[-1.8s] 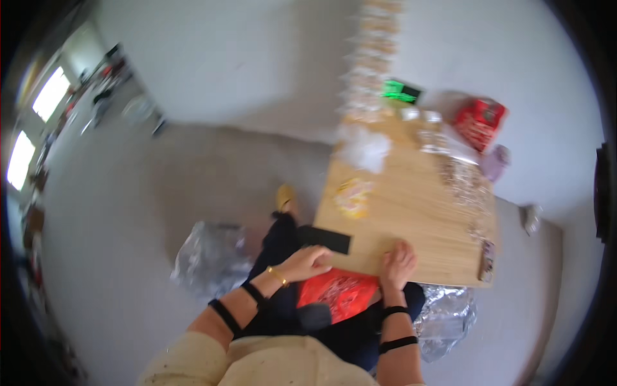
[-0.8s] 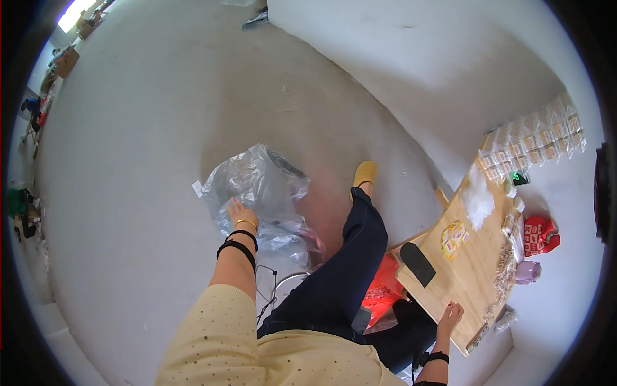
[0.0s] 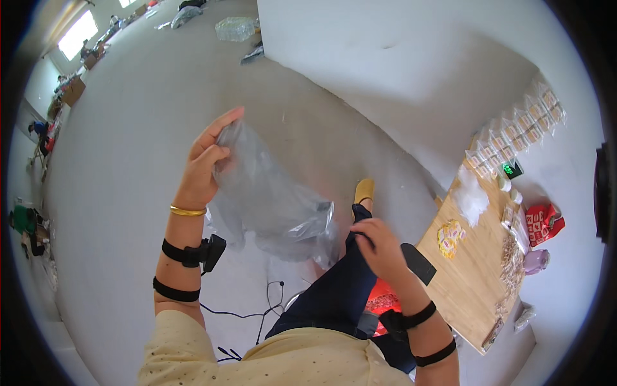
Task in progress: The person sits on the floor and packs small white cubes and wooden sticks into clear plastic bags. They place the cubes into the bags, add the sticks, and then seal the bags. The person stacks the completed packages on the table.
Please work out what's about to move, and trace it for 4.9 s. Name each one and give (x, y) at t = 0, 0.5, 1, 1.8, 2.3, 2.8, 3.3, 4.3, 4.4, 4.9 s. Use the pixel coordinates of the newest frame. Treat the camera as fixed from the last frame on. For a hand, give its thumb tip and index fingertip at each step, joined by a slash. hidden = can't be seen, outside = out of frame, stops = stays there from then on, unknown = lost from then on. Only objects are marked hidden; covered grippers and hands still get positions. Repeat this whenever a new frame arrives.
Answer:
large translucent gray plastic sack: (270, 203) (308, 178) (338, 198) (330, 223) (323, 166) (307, 159) (283, 150) (322, 123) (325, 118) (336, 101)
bundle of small clear bags: hidden hidden hidden (375, 251) (379, 254) hidden hidden hidden hidden (485, 203)
left hand: (224, 154)/(239, 114) (297, 64)/outside (356, 60)/(398, 14) (235, 227)/(232, 193) unknown
right hand: (360, 239)/(357, 229) (337, 223)/(338, 206) (299, 300)/(269, 267) (439, 190)/(439, 181) (381, 208)/(379, 203) unknown

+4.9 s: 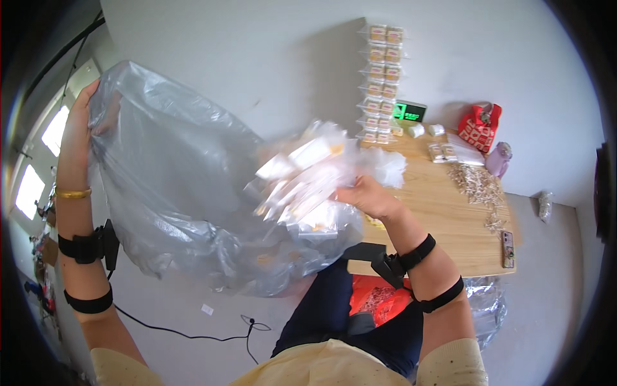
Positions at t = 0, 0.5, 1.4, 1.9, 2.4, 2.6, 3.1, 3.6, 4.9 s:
large translucent gray plastic sack: (193, 188) (242, 181) (210, 181) (211, 226) (192, 235) (192, 231) (167, 217) (153, 237) (225, 295)
bundle of small clear bags: (307, 179) (458, 209) (431, 211) stops
clear plastic bag with labels: hidden hidden hidden hidden hidden hidden (250, 254) (234, 243) (483, 238)
left hand: (99, 82)/(116, 84) (134, 66)/(151, 69) (83, 66)/(98, 53) (60, 152)/(66, 135) (56, 157)/(62, 139) (49, 151)/(54, 133) (26, 149)/(30, 133) (72, 176)/(82, 172) (264, 247)/(269, 246)
right hand: (331, 192)/(322, 175) (450, 218)/(451, 213) (273, 240)/(268, 234) (295, 274)/(288, 262) (311, 271)/(303, 260) (314, 269)/(305, 258) (249, 244)/(237, 229) (255, 225)/(248, 209) (484, 258)/(481, 253)

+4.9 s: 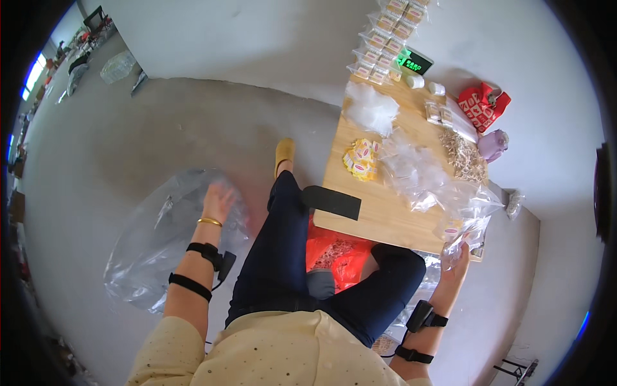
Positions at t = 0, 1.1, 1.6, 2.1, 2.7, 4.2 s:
large translucent gray plastic sack: (169, 241) (205, 210) stops
clear plastic bag with labels: (465, 220) (457, 228) (445, 225) (442, 237) (438, 183) (440, 183)
left hand: (214, 181)/(221, 180) (263, 165)/(282, 176) (248, 201)/(272, 215) (272, 184)/(282, 190) (327, 210)/(331, 218) (420, 167)/(418, 148)
right hand: (461, 242)/(458, 235) (453, 245)/(449, 239) (443, 242)/(440, 236) (439, 253)/(442, 246) (446, 195)/(454, 203) (451, 205)/(455, 204)

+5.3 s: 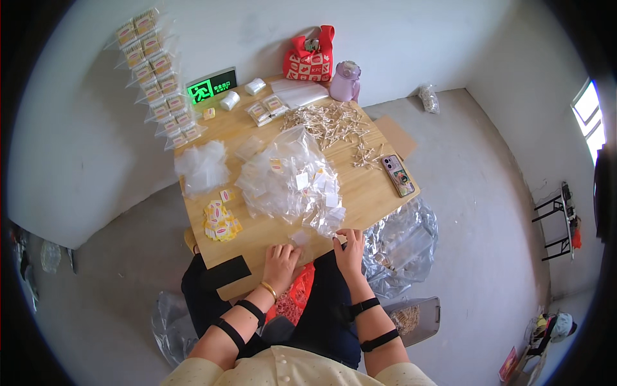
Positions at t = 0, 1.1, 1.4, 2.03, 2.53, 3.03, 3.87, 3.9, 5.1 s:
small clear zip bag: (318, 243) (225, 276) (222, 276) (231, 273) (229, 280) (229, 280) hidden hidden hidden
small clear zip bag: hidden hidden hidden hidden (259, 259) (228, 258) (231, 273) stops
left hand: (301, 268)/(302, 250) (218, 269)/(222, 267) (214, 266)/(214, 274) (261, 288)/(245, 262) (260, 257)/(264, 254) (227, 258)/(231, 256) (222, 270)/(220, 273) (223, 271)/(222, 273) (249, 289)/(237, 266)
right hand: (336, 240)/(341, 233) (244, 256)/(246, 257) (246, 262)/(251, 262) (321, 248)/(325, 233) (276, 287)/(268, 274) (273, 259)/(274, 249) (245, 272)/(248, 272) (245, 271)/(248, 271) (256, 265)/(257, 252)

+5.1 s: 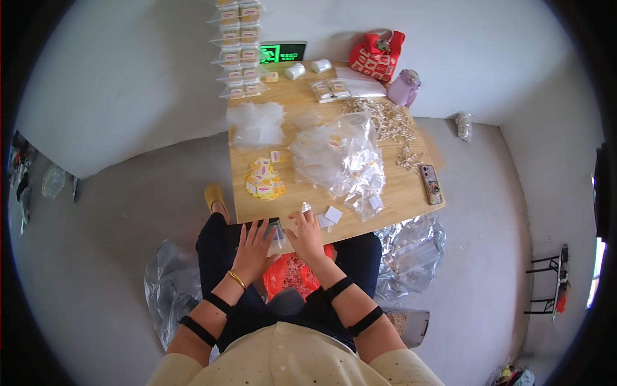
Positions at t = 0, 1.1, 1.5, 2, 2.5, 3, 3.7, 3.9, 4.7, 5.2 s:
small clear zip bag: (306, 209) (289, 207) (290, 215) (274, 207) (264, 232) stops
small clear zip bag: hidden hidden hidden hidden hidden hidden hidden hidden (331, 204) (309, 229)
yellow and white label card: (334, 214) (334, 214) (334, 214) (334, 214) (334, 214) (334, 214) (320, 216) (316, 217) (312, 228) (308, 212)
left hand: (275, 253)/(271, 228) (280, 225)/(286, 203) (276, 215)/(280, 201) (261, 212)/(258, 208) (247, 247)/(253, 245) (300, 258)/(308, 233) (310, 259)/(312, 230) (312, 260)/(311, 231) (314, 260)/(312, 229) (305, 256)/(300, 228)
right hand: (289, 231)/(294, 219) (320, 233)/(326, 220) (307, 211)/(300, 216) (327, 219)/(327, 219) (331, 229)/(332, 224) (325, 235)/(325, 223) (321, 220)/(323, 212) (315, 223)/(319, 211) (325, 213)/(327, 209) (318, 240)/(316, 222)

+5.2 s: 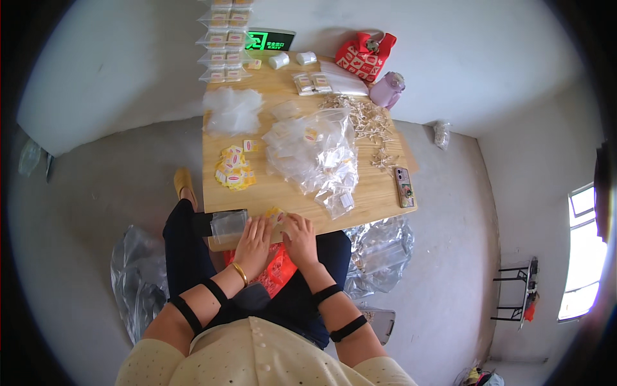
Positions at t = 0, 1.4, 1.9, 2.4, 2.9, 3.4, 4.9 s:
small clear zip bag: (277, 223) (286, 229) (236, 216) (235, 223) (234, 224) (233, 224) hidden
small clear zip bag: hidden (341, 210) (341, 210) (341, 210) (341, 214) (332, 213) (233, 222)
yellow and white label card: hidden (292, 225) (292, 207) (280, 209) stops
left hand: (272, 250)/(268, 221) (276, 223)/(281, 222) (226, 213)/(230, 209) (235, 248)/(241, 229) (253, 250)/(245, 214) (283, 248)/(281, 228) (228, 230)/(220, 206)
right hand: (286, 234)/(285, 216) (305, 228)/(308, 221) (302, 205)/(300, 206) (293, 226)/(291, 213) (338, 218)/(352, 213) (335, 221)/(337, 223) (253, 223)/(249, 216)

